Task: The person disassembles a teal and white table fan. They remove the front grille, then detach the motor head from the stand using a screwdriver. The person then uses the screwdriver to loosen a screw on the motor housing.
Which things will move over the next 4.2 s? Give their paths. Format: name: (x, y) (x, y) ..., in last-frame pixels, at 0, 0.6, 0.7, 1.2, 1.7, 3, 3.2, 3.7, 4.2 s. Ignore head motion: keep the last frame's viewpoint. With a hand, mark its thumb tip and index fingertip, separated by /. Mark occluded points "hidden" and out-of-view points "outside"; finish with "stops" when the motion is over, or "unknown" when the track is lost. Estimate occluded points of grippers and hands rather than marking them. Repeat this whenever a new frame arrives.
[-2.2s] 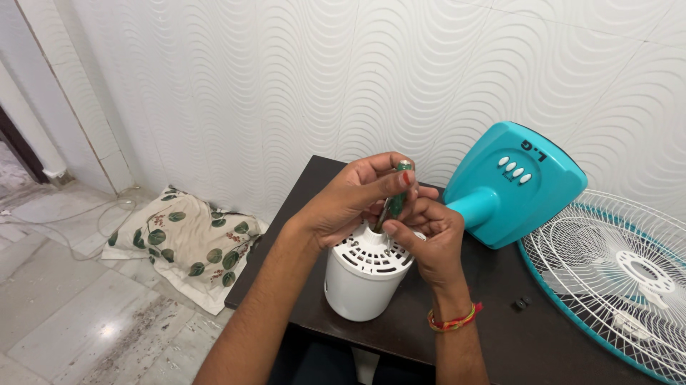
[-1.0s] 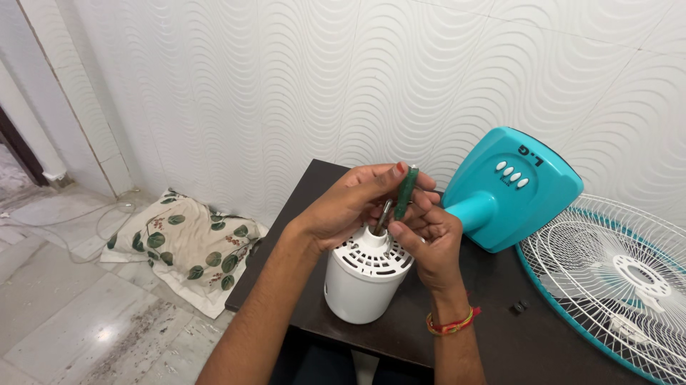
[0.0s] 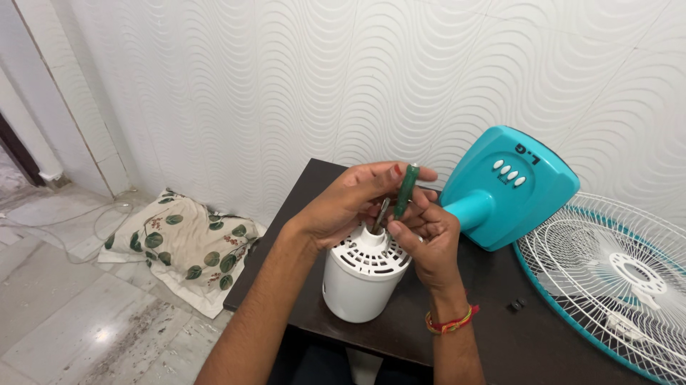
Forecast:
left hand: (396, 170)/(428, 179) (406, 188)/(417, 186) (407, 188)/(417, 185) (402, 180)/(430, 189) (408, 197)/(414, 181) (409, 190)/(412, 189) (401, 175)/(413, 182) (401, 175)/(415, 180) (401, 174)/(428, 183)
right hand: (392, 224)/(392, 213) (391, 230)/(391, 213) (388, 230)/(392, 206) (396, 227)/(389, 220) (386, 231)/(388, 210) (396, 227)/(402, 235) (408, 225)/(398, 232) (408, 234)/(400, 222) (398, 227)/(400, 212)

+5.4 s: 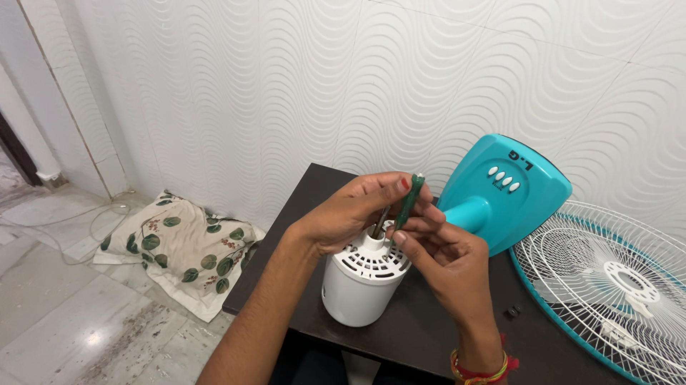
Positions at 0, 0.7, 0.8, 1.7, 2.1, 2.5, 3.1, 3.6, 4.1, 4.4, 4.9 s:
left hand: (398, 180)/(428, 200) (401, 185)/(432, 197) (404, 188)/(429, 199) (407, 195)/(426, 204) (408, 199)/(421, 197) (400, 188)/(431, 203) (407, 200)/(427, 196) (408, 213)/(417, 206) (395, 219)/(430, 203) (393, 211)/(425, 205) (411, 221)/(417, 205)

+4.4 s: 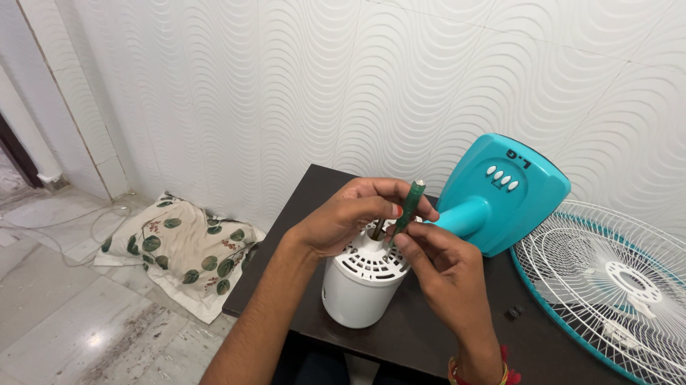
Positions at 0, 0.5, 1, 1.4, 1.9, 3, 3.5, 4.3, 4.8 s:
left hand: (393, 212)/(425, 205) (411, 221)/(417, 205) (403, 206)/(425, 204) (412, 220)/(422, 204) (409, 213)/(423, 204) (413, 209)/(426, 198) (411, 199)/(427, 190) (412, 190)/(429, 190) (408, 184)/(432, 187)

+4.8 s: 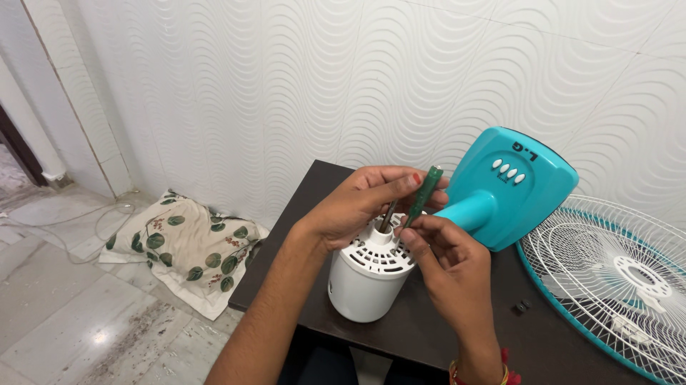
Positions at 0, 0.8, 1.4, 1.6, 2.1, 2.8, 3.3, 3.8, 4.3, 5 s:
left hand: (415, 178)/(438, 181) (421, 186)/(441, 185) (422, 190)/(440, 185) (420, 193)/(441, 185) (423, 197)/(440, 185) (414, 175)/(424, 166) (415, 176)/(425, 169) stops
right hand: (408, 236)/(406, 222) (407, 239)/(409, 218) (404, 239)/(406, 223) (406, 239)/(404, 224) (405, 241)/(405, 224) (398, 254)/(404, 244) (393, 250)/(399, 245) (394, 250)/(396, 242) (403, 246)/(402, 233) (395, 246)/(396, 244)

